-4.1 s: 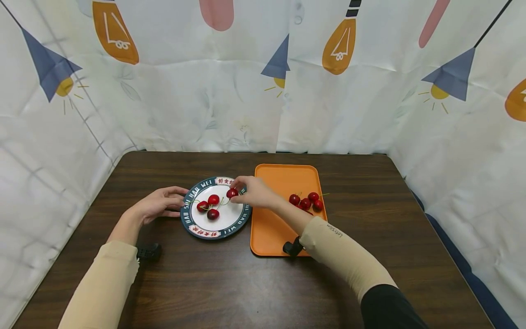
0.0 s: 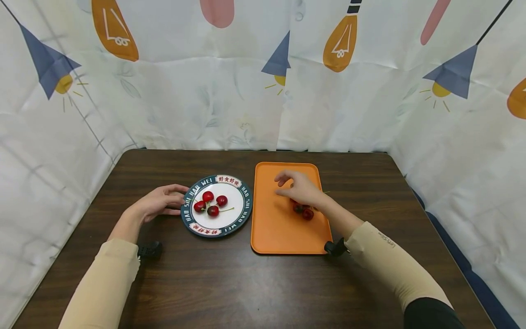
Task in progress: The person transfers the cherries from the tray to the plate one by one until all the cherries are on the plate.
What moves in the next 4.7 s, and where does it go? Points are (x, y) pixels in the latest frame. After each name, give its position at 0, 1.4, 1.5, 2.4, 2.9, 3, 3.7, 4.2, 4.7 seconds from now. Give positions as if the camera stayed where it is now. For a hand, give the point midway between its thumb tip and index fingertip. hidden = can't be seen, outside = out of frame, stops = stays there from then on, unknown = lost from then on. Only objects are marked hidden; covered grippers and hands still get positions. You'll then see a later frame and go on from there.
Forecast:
dark red cherry: (313, 195) (313, 195) (313, 195) (311, 194) (311, 192) (311, 190) (298, 180) (278, 181) (258, 188)
right hand: (267, 187) (309, 190) (309, 191) (304, 195) (304, 193) (304, 192) (290, 182) (269, 184) (248, 190)

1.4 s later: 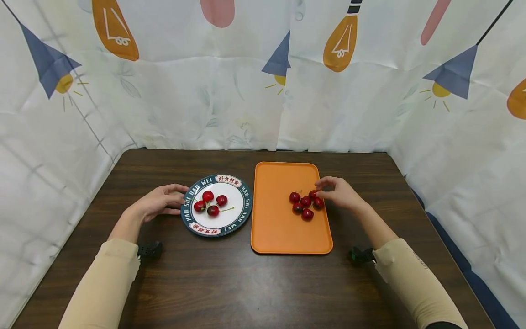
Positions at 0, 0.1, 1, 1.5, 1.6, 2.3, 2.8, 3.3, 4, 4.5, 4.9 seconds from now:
dark red cherry: (313, 195) (313, 195) (311, 194) (311, 192) (311, 190) (298, 180) (278, 181) (258, 188) (239, 195) (232, 199) (227, 202)
right hand: (309, 190) (309, 191) (304, 195) (304, 193) (304, 192) (290, 182) (269, 184) (248, 190) (229, 197) (222, 202) (216, 205)

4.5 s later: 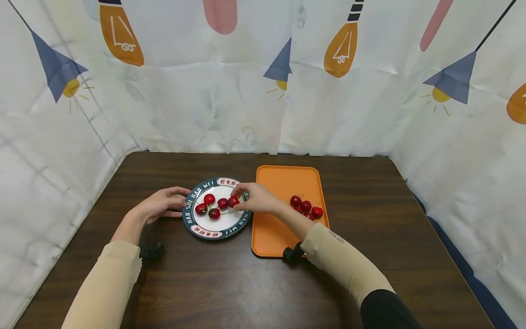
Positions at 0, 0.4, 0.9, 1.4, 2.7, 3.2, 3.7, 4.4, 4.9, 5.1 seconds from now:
dark red cherry: (233, 201) (228, 204) (221, 208) (226, 209) stops
right hand: (223, 204) (218, 208) (211, 211) (218, 206) (271, 193) (290, 194) (308, 200) (311, 212) (308, 215) (308, 215)

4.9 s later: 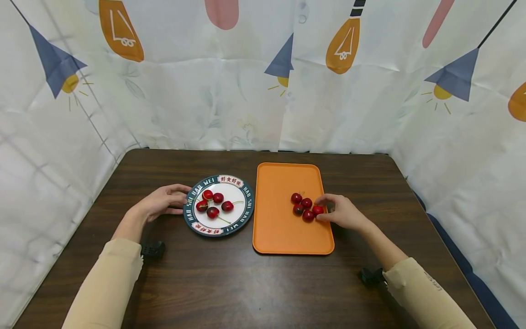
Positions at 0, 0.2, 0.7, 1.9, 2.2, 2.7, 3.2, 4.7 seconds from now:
bright red cherry: (318, 210) (319, 209) (318, 201) (279, 194) (269, 198) (253, 201) (241, 208) (223, 217)
right hand: (309, 213) (309, 213) (308, 203) (269, 197) (259, 200) (242, 205) (230, 211) (215, 215)

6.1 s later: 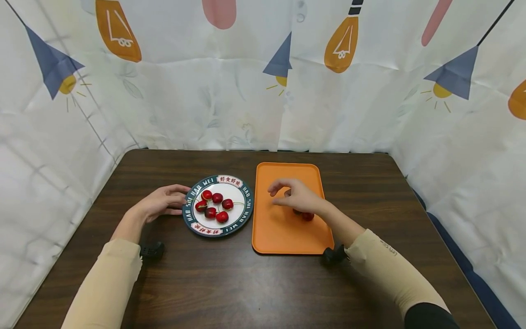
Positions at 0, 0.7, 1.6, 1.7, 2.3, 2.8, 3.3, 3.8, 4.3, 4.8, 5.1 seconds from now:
dark red cherry: (306, 203) (306, 203) (306, 203) (306, 203) (305, 202) (306, 201) (308, 195) (307, 187) (291, 188) (271, 193) (261, 198)
right hand: (263, 199) (283, 193) (299, 198) (299, 200) (298, 205) (298, 203) (299, 196) (299, 189) (282, 190) (262, 196) (251, 200)

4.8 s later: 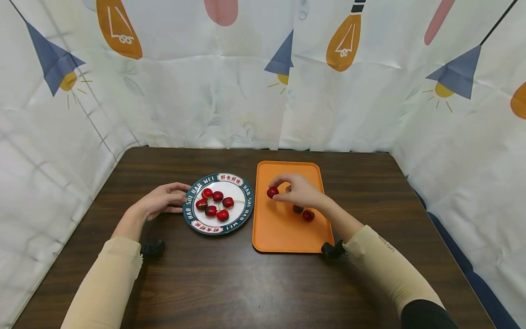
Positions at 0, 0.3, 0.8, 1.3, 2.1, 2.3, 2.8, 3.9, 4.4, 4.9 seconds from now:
dark red cherry: (272, 192) (261, 197) (246, 206) (237, 212) stops
right hand: (263, 195) (252, 198) (235, 208) (225, 214) (225, 213) (231, 211) (250, 204) (289, 190) stops

